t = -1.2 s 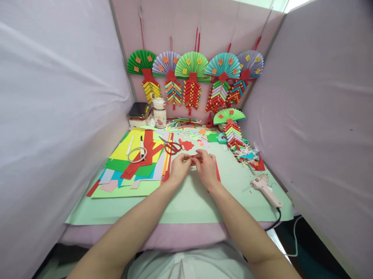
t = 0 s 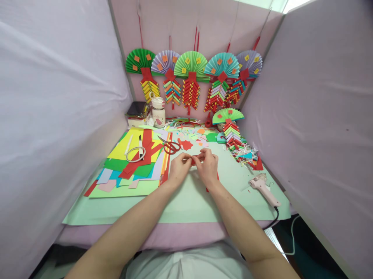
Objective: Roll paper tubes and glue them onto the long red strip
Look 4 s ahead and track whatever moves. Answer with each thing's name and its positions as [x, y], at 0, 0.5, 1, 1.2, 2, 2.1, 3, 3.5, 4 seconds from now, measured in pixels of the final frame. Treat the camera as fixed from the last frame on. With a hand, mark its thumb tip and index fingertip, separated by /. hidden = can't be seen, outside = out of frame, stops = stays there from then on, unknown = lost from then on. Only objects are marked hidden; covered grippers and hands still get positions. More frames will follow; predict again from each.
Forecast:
right hand: [195, 156]/[199, 152] [201, 155]/[204, 150] [202, 154]/[205, 150] [202, 154]/[206, 150] [201, 155]/[205, 150] [198, 157]/[202, 151] [202, 154]/[200, 152] [200, 158]/[200, 160] [233, 141]/[230, 143]

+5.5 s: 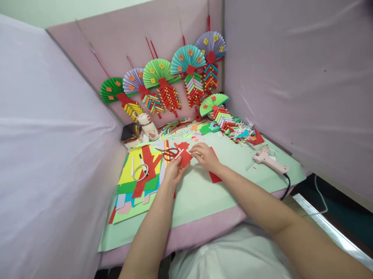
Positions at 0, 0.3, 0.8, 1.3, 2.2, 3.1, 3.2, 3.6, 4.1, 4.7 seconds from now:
small red paper piece: [185, 158] [187, 160] [192, 159] [194, 167] stops
left hand: [182, 156]/[183, 153] [186, 157]/[186, 153] [194, 163]/[193, 157] [193, 169]/[196, 170] [192, 171]/[194, 169] [195, 170]/[195, 169] [195, 169]/[195, 169] [193, 169]/[195, 169] [193, 168]/[195, 168] [191, 164]/[193, 167]
right hand: [191, 155]/[188, 155] [197, 156]/[188, 154] [195, 159]/[191, 158] [197, 153]/[193, 152] [181, 149]/[182, 149] [197, 169]/[197, 169] [197, 169]/[197, 169] [198, 167]/[198, 168] [198, 165]/[198, 168] [196, 164]/[197, 167]

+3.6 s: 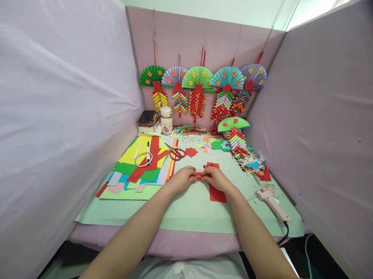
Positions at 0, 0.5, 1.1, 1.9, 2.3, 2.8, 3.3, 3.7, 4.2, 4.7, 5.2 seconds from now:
left hand: [197, 178]/[199, 178] [198, 177]/[198, 177] [197, 172]/[196, 176] [196, 175]/[196, 178] [196, 177]/[196, 175] [196, 176]/[195, 176] [195, 177]/[194, 175] [194, 175]/[194, 176] [194, 174]/[193, 177] [192, 177]/[194, 174] [194, 176]/[194, 167]
right hand: [202, 178]/[202, 179] [203, 176]/[202, 178] [201, 174]/[200, 177] [202, 174]/[201, 173] [200, 175]/[200, 176] [200, 175]/[200, 175] [200, 174]/[200, 175] [199, 174]/[199, 175] [199, 172]/[199, 175] [198, 176]/[195, 175] [201, 177]/[195, 172]

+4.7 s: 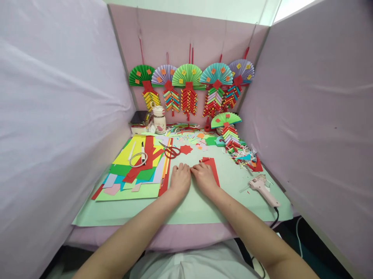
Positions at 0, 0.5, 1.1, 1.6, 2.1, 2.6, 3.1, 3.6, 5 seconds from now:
small red paper piece: [191, 169] [190, 169] [190, 169] [190, 171] [194, 172] [189, 168] [190, 165] [190, 162] [189, 155]
left hand: [186, 173]/[188, 171] [189, 173]/[189, 164] [191, 172]/[189, 164] [193, 176]/[189, 165] [197, 187]/[193, 173] [191, 171]/[188, 162] [191, 164]/[189, 156] [189, 158]/[183, 146] [187, 155]/[185, 154]
right hand: [193, 172]/[190, 171] [195, 173]/[190, 168] [195, 172]/[191, 170] [196, 175]/[190, 169] [198, 184]/[193, 175] [194, 171]/[189, 166] [193, 165]/[189, 162] [191, 161]/[192, 163] [191, 157]/[192, 154]

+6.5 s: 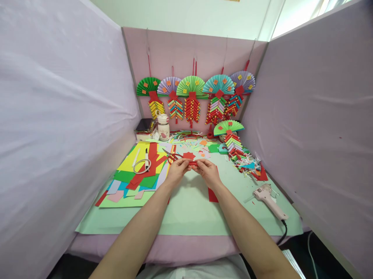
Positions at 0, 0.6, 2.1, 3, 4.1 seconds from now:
right hand: [198, 162]/[196, 162] [195, 163]/[194, 166] [192, 169]/[190, 161] [190, 178]/[192, 155] [189, 177]/[193, 154]

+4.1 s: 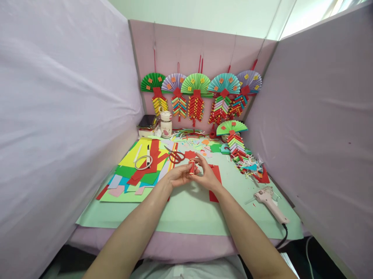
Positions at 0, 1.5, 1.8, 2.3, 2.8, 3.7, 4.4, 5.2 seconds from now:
left hand: [193, 165]/[196, 164] [198, 170]/[196, 168] [197, 170]/[197, 168] [197, 171]/[198, 167] [199, 170]/[197, 167] [200, 171]/[198, 168] [199, 171]/[197, 168] [194, 165]/[194, 165]
right hand: [190, 175]/[196, 153] [198, 166]/[195, 165] [198, 166]/[196, 166] [198, 166]/[196, 166] [198, 166]/[195, 165] [199, 167]/[197, 168] [198, 167]/[197, 168] [259, 153]/[255, 154]

